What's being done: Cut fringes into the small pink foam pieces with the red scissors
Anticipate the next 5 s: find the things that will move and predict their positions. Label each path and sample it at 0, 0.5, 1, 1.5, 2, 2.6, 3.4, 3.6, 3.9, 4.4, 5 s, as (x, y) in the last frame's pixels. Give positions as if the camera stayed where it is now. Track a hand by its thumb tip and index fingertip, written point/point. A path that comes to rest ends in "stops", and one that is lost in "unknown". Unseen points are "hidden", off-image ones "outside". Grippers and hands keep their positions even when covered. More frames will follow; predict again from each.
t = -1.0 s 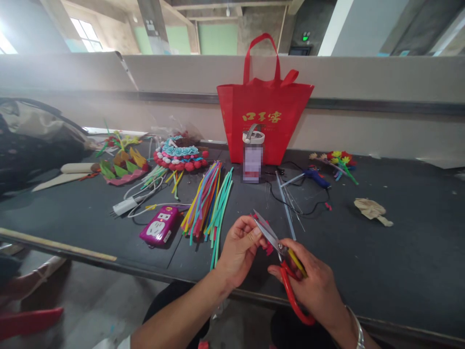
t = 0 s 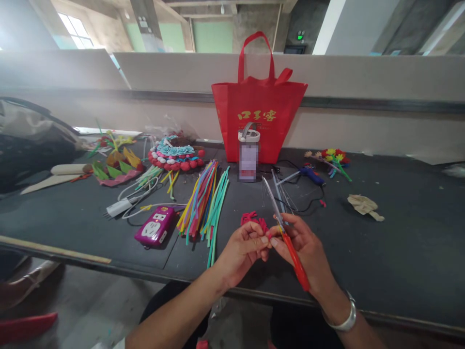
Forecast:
red and yellow handled scissors: (283, 230) (285, 229) (272, 240) (273, 242) (276, 244) stops
small pink foam piece: (268, 234) (272, 238) (247, 218) (248, 218) (247, 217) (247, 217) (248, 217) (248, 218) (252, 222) (247, 218) (248, 218)
left hand: (270, 240)/(263, 237) (274, 245)/(277, 245) (255, 226)/(255, 227) stops
right hand: (272, 239)/(277, 219) (275, 238)/(283, 218) (266, 252)/(271, 231) (271, 253)/(273, 233) (272, 254)/(274, 236) (274, 254)/(273, 237) (270, 253)/(272, 236) (272, 253)/(272, 237) (272, 251)/(277, 235) (282, 251)/(279, 235) (283, 252)/(278, 235)

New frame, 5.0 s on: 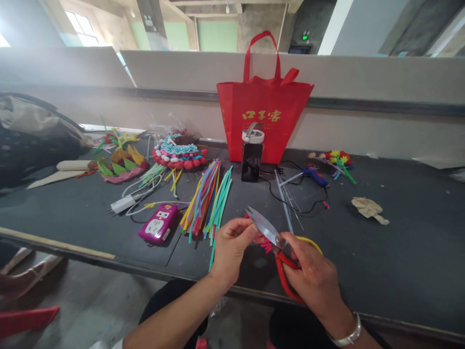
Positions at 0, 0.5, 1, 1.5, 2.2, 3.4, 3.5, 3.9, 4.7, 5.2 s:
red and yellow handled scissors: (280, 242) (279, 246) (278, 247) (279, 247) (279, 248) (293, 232) (294, 232) (289, 236) (278, 243) (279, 244)
small pink foam piece: (252, 218) (253, 218) (254, 218) (254, 219) (253, 218) (275, 243) (276, 242) (273, 241) (251, 217) (252, 219)
left hand: (260, 226)/(257, 226) (256, 225)/(256, 226) (258, 229)/(259, 229) (259, 229)/(259, 231) (258, 229)/(259, 229) (273, 241)/(273, 246) (276, 244)/(275, 243) (275, 245)/(274, 247) (256, 226)/(254, 224) (256, 226)/(253, 224)
right hand: (286, 253)/(281, 236) (272, 257)/(276, 239) (272, 259)/(274, 242) (273, 258)/(275, 242) (273, 258)/(274, 242) (278, 241)/(285, 223) (279, 241)/(288, 223) (277, 242)/(283, 226) (283, 256)/(277, 235) (285, 256)/(276, 236)

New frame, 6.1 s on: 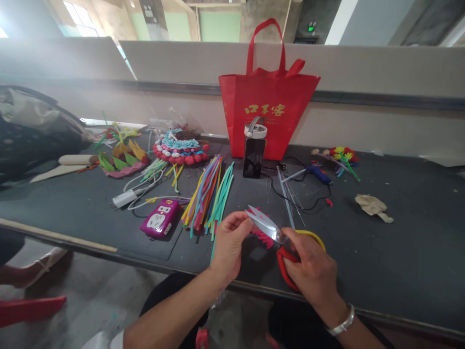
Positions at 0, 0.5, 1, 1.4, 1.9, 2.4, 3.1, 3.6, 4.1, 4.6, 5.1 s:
red and yellow handled scissors: (280, 237) (281, 236) (282, 236) (282, 237) (294, 238) (295, 231) (295, 230) (280, 240) stops
small pink foam piece: (251, 213) (252, 216) (253, 217) (253, 217) (263, 224) (277, 238) (276, 236) (255, 215) stops
left hand: (255, 218)/(254, 218) (256, 219)/(254, 217) (258, 219)/(256, 219) (257, 220)/(256, 218) (264, 225)/(263, 229) (278, 243)/(276, 248) (277, 240)/(274, 242) (258, 223)/(258, 225) stops
right hand: (290, 246)/(283, 231) (291, 247)/(284, 231) (292, 248)/(284, 231) (291, 247)/(284, 231) (282, 243)/(288, 227) (280, 242)/(288, 223) (282, 241)/(288, 225) (280, 251)/(277, 231) (285, 253)/(277, 233) stops

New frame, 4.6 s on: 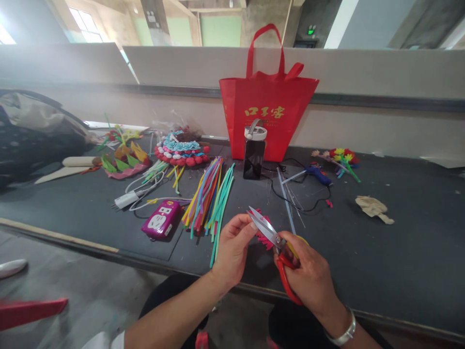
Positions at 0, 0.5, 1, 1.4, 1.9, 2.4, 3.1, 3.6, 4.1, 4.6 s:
red and yellow handled scissors: (280, 243) (280, 244) (279, 243) (281, 243) (297, 227) (297, 229) (291, 227) (288, 230) (283, 229) (283, 230)
small pink foam piece: (254, 216) (253, 216) (252, 216) (257, 221) (244, 205) hidden hidden hidden hidden hidden
left hand: (257, 224)/(257, 224) (257, 224)/(256, 224) (256, 223)/(255, 224) (257, 222)/(257, 224) (242, 208)/(245, 210) (236, 204)/(239, 204) (250, 212)/(249, 216) (248, 213)/(251, 213) (255, 216)/(251, 215) (255, 217)/(254, 216)
right hand: (285, 255)/(277, 235) (285, 255)/(276, 237) (281, 253)/(277, 235) (280, 249)/(279, 234) (291, 233)/(298, 221) (290, 234)/(297, 221) (287, 235)/(292, 222) (288, 242)/(287, 224) (286, 242)/(283, 223) (290, 241)/(287, 224)

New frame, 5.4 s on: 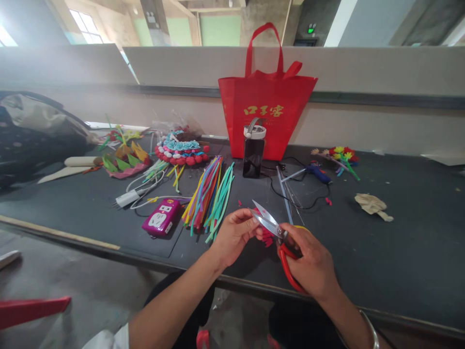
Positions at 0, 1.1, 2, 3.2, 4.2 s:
red and yellow handled scissors: (281, 234) (280, 237) (286, 235) (294, 229) (280, 234)
small pink foam piece: (256, 214) (255, 213) (258, 212) (278, 236) (255, 213)
left hand: (261, 220)/(257, 219) (263, 222)/(258, 219) (259, 217)/(257, 216) (280, 242)/(279, 242) (260, 220)/(258, 219)
right hand: (286, 246)/(279, 227) (287, 248)/(279, 230) (285, 242)/(284, 228) (282, 236)/(286, 218) (286, 247)/(278, 227)

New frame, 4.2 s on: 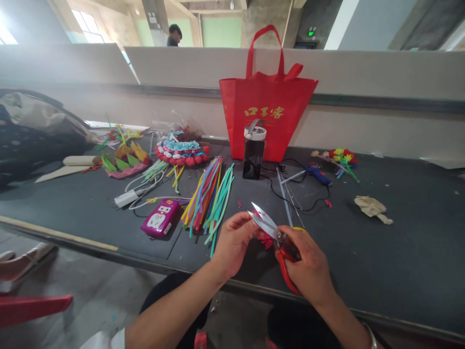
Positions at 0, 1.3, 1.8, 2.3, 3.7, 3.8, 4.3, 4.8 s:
red and yellow handled scissors: (280, 237) (280, 238) (281, 240) (295, 230) (278, 237) stops
small pink foam piece: (255, 215) (254, 215) (256, 216) (274, 235) (254, 214) stops
left hand: (260, 222)/(258, 221) (259, 222)/(258, 221) (259, 221)/(258, 221) (275, 240)/(274, 242) (259, 221)/(257, 220) stops
right hand: (285, 249)/(277, 229) (286, 250)/(277, 231) (285, 248)/(277, 232) (279, 239)/(286, 223) (283, 250)/(275, 229) stops

